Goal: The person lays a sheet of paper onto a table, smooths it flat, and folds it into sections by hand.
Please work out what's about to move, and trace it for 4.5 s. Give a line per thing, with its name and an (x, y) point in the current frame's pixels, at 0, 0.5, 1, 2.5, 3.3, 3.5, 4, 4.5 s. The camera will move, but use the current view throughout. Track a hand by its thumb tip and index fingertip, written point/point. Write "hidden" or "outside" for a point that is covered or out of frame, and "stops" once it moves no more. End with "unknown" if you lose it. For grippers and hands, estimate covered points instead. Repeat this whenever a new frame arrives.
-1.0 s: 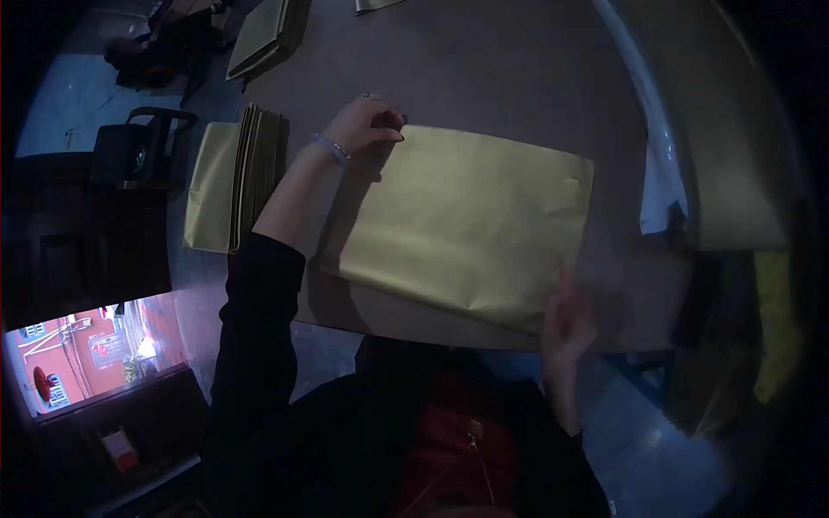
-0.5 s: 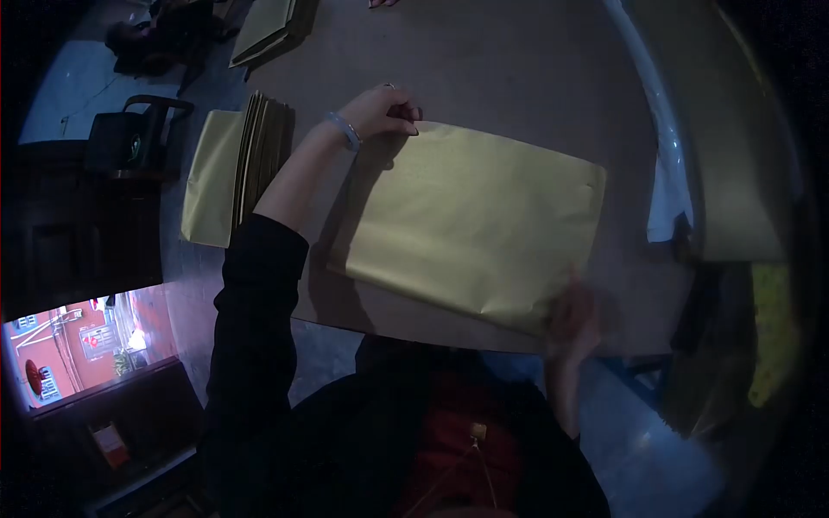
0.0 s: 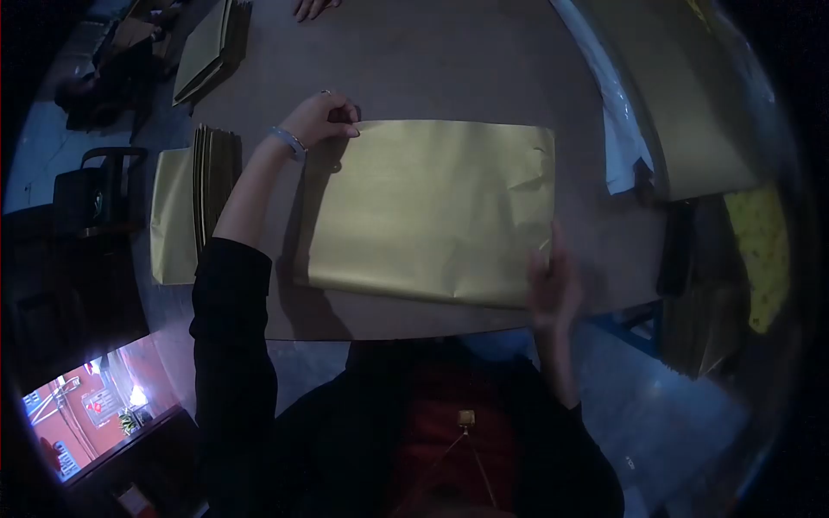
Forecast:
folded gold paper sheet: (430, 210) (427, 211) (434, 214) (429, 216) (433, 216) (433, 217) (430, 222) (428, 227)
left hand: (355, 133)/(350, 120) (354, 130)/(350, 120) (352, 129)/(348, 121) (355, 129)/(351, 124) (354, 130)/(350, 124) (355, 130)/(350, 123) (397, 139)/(397, 128) (499, 179)/(498, 139)
right hand: (533, 255)/(554, 225) (534, 258)/(541, 234) (537, 260)/(543, 232) (539, 152)/(544, 138) (548, 158)/(554, 142) stops

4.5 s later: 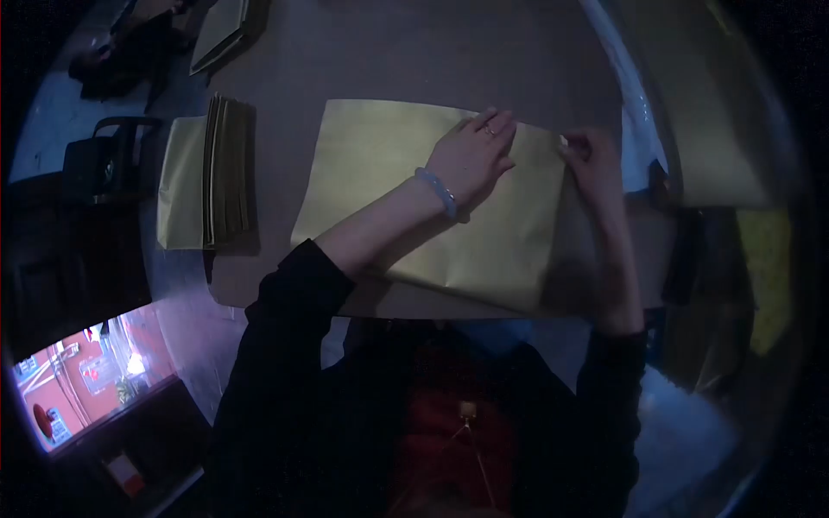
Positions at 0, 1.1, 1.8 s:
left hand: (511, 165)/(513, 125) (535, 215)/(532, 122) (534, 215)/(534, 126)
right hand: (564, 150)/(571, 135) (548, 197)/(582, 150) (657, 252)/(702, 249)

